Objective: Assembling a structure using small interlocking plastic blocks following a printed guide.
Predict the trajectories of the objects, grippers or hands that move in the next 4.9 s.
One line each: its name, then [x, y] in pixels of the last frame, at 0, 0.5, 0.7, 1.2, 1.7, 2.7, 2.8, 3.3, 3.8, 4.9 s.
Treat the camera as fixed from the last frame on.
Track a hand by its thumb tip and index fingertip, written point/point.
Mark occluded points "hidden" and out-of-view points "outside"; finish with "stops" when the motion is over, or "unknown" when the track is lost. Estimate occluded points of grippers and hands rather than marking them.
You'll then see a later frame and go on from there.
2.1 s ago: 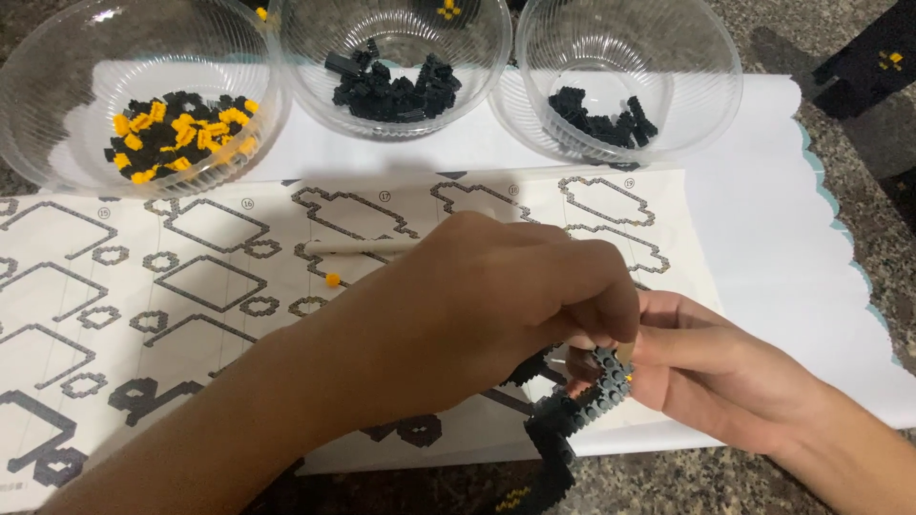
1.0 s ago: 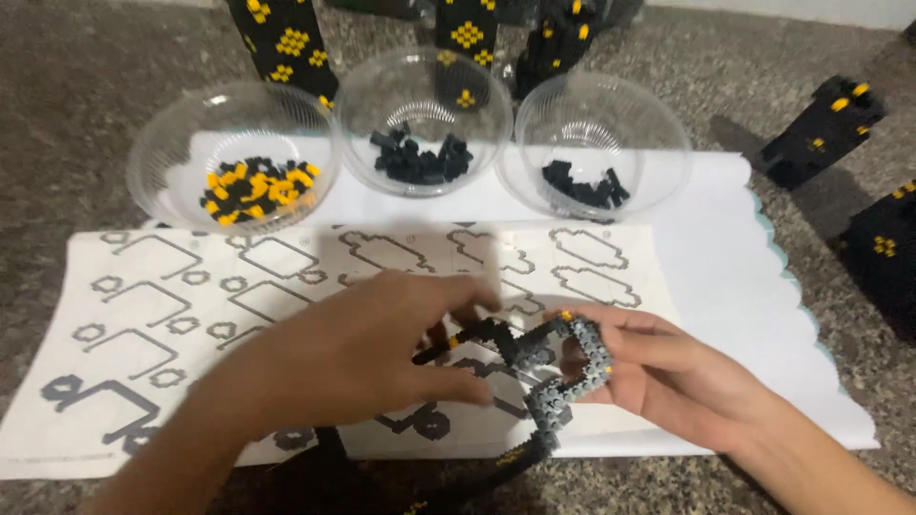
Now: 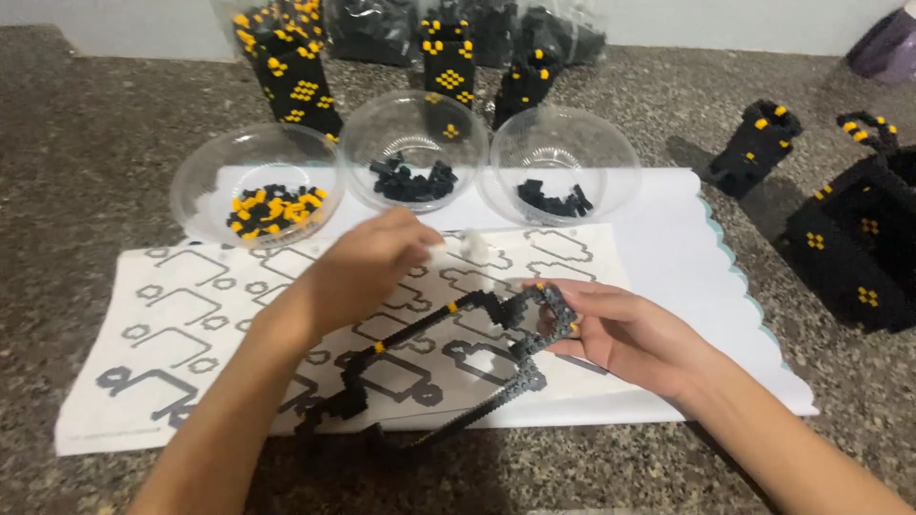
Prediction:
black and yellow block frame structure: [437, 366] [455, 372] [457, 368] [464, 375] [457, 385] [462, 385] [463, 386] [452, 382] [456, 383] [470, 400]
small white plastic mallet: [447, 248] [520, 292] [528, 291] [530, 290] [534, 290] [533, 296] [539, 292] [489, 240] [532, 254] [527, 266]
left hand: [427, 250]/[429, 248] [507, 294]/[513, 291] [515, 298]/[514, 297] [519, 297]/[512, 297] [513, 299]/[513, 295] [516, 310]/[513, 308] [523, 307]/[522, 297] [505, 264]/[497, 260] [549, 298]/[537, 269] [538, 299]/[533, 285]

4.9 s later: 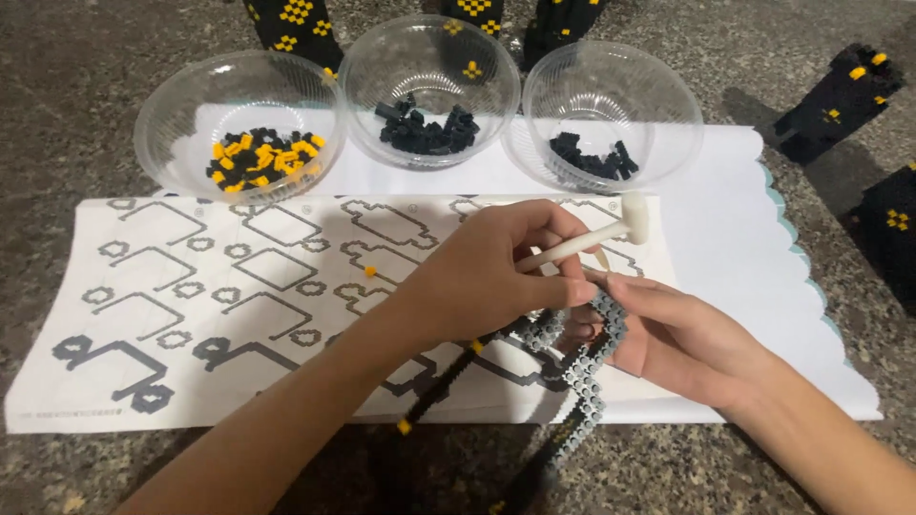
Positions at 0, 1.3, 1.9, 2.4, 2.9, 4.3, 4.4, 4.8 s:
black and yellow block frame structure: [494, 401] [463, 388] [445, 359] [444, 369] [439, 351] stops
small white plastic mallet: [575, 245] [508, 271] [500, 259] [518, 280] [498, 250] [546, 271] [564, 261] [503, 173]
left hand: [591, 288]/[582, 269] [527, 333]/[518, 297] [522, 308]/[490, 295] [535, 373]/[500, 308] [518, 295]/[490, 269] [545, 279]/[532, 292] [560, 271]/[539, 291] [510, 184]/[497, 203]
right hand: [606, 282]/[557, 269] [620, 284]/[569, 264] [614, 280]/[564, 267] [632, 322]/[591, 284] [584, 301]/[560, 265] [570, 351]/[562, 289] [570, 351]/[558, 279] [571, 353]/[565, 274]

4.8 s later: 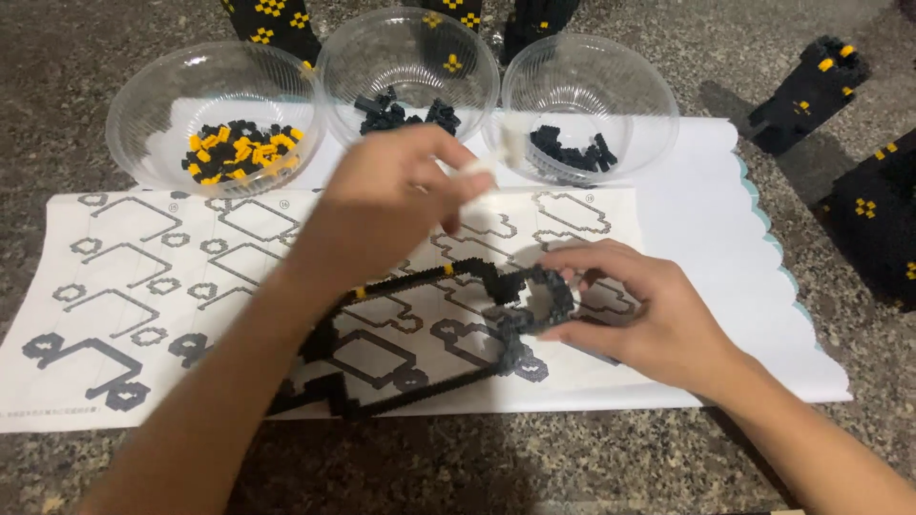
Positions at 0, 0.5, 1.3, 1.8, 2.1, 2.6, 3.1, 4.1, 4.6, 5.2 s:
black and yellow block frame structure: [415, 339] [403, 353] [364, 277] [346, 250] [364, 263] [411, 324] [410, 329] [433, 320] [432, 318] [416, 317]
small white plastic mallet: [479, 164] [388, 185] [279, 177] [249, 160] [280, 175] [365, 232] [356, 239] [363, 218] [338, 238] [338, 238]
left hand: [485, 174]/[475, 194] [390, 184]/[377, 250] [288, 252]/[328, 222] [283, 224]/[238, 212] [308, 241]/[286, 227] [384, 290]/[366, 280] [379, 309]/[327, 275] [373, 226]/[377, 221] [265, 101]/[283, 79] [249, 113]/[265, 119]
right hand: [549, 340]/[543, 263] [550, 368]/[537, 292] [565, 312]/[595, 196] [617, 233]/[608, 216] [599, 248]/[579, 235] [578, 269]/[551, 277] [561, 331]/[534, 287] [574, 300]/[543, 276] [565, 296]/[535, 270] [556, 315]/[529, 282]

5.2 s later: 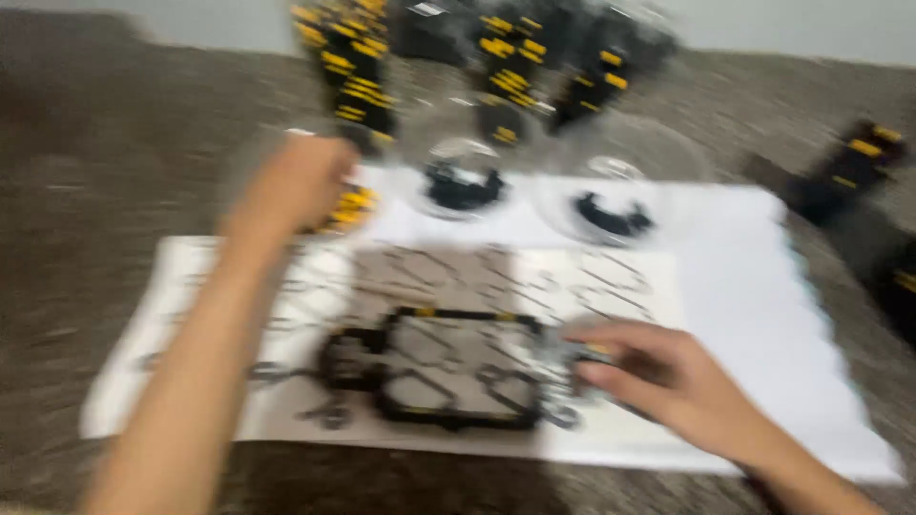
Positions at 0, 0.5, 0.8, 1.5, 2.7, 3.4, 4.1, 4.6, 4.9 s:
black and yellow block frame structure: [458, 368] [453, 376] [459, 374] [456, 378] [445, 387] [450, 396] [449, 399] [449, 396] [449, 391]
tiny black block: hidden hidden hidden hidden [540, 330] [512, 288] [520, 307] [526, 316] [531, 328]
left hand: [326, 181]/[338, 186] [311, 189]/[338, 188] [316, 193]/[338, 191] [318, 164]/[313, 166] [537, 330]/[548, 321] [512, 287]/[521, 282] [514, 309]/[518, 311] [523, 317]/[533, 313] [529, 329]/[539, 319]
right hand: [586, 375]/[562, 341] [566, 448]/[553, 360] [574, 445]/[554, 355] [585, 430]/[562, 346] [573, 445]/[545, 361] [595, 420]/[557, 369] [592, 441]/[554, 384] [592, 431]/[549, 378] [595, 427]/[552, 372]

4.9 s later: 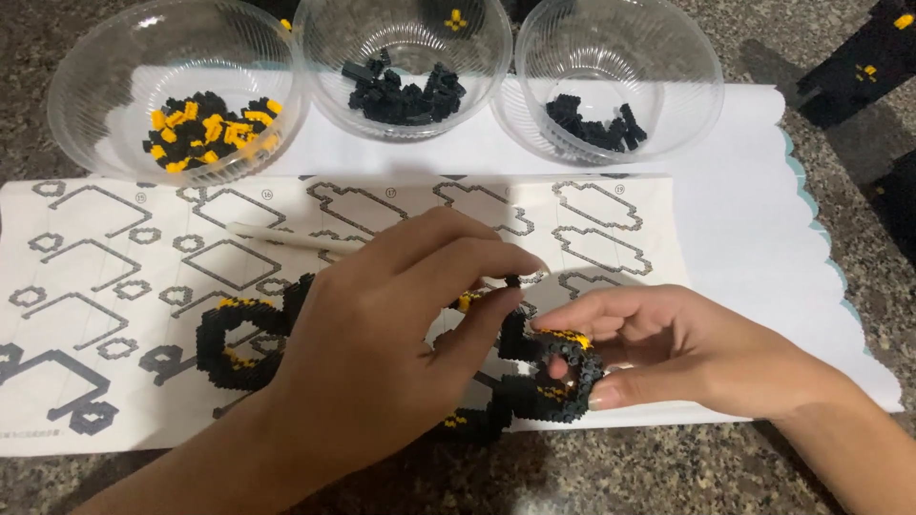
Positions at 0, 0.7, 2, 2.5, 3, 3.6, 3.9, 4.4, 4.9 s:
tiny black block: [512, 282] [491, 270] hidden hidden hidden hidden hidden hidden hidden
left hand: [509, 284]/[525, 268] [490, 276]/[504, 269] [580, 374]/[552, 397] [597, 388]/[542, 415] [607, 386]/[557, 417] [569, 368]/[563, 339] [551, 364]/[550, 286] [542, 352]/[552, 296] [546, 351]/[551, 299]
right hand: [592, 393]/[537, 327] [593, 408]/[533, 332] [589, 408]/[531, 347] [594, 394]/[530, 344] [598, 367]/[536, 326] [592, 364]/[569, 371] [593, 368]/[544, 326] [583, 355]/[547, 324] [593, 349]/[542, 318]

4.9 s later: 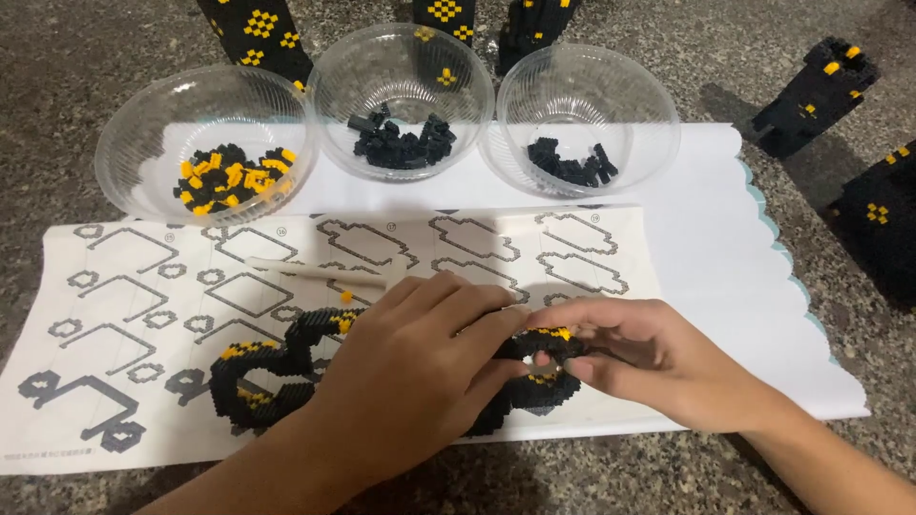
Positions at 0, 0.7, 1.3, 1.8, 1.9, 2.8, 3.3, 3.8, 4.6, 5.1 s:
black and yellow block frame structure: [398, 372] [398, 380] [428, 363] [427, 358] [427, 357] [429, 360] [430, 357] [428, 356] [424, 367] [394, 368]
small white plastic mallet: [336, 273] [336, 273] [344, 279] [410, 212] [476, 229] [550, 317] [549, 307] [522, 264] [429, 272] [415, 263]
left hand: [527, 361]/[530, 315] [538, 362]/[525, 324] [327, 286]/[329, 250] [369, 222]/[393, 231] [441, 226]/[462, 237] [488, 341]/[550, 293] [508, 322]/[553, 285] [474, 281]/[506, 253] [454, 316]/[461, 290] [422, 331]/[414, 343]
right hand: [568, 359]/[524, 333] [560, 374]/[526, 344] [576, 326]/[537, 301] [564, 401]/[529, 311] [561, 400]/[530, 313] [559, 397]/[532, 311] [561, 394]/[535, 298] [561, 402]/[535, 290] [564, 396]/[549, 301] [585, 417]/[556, 262]

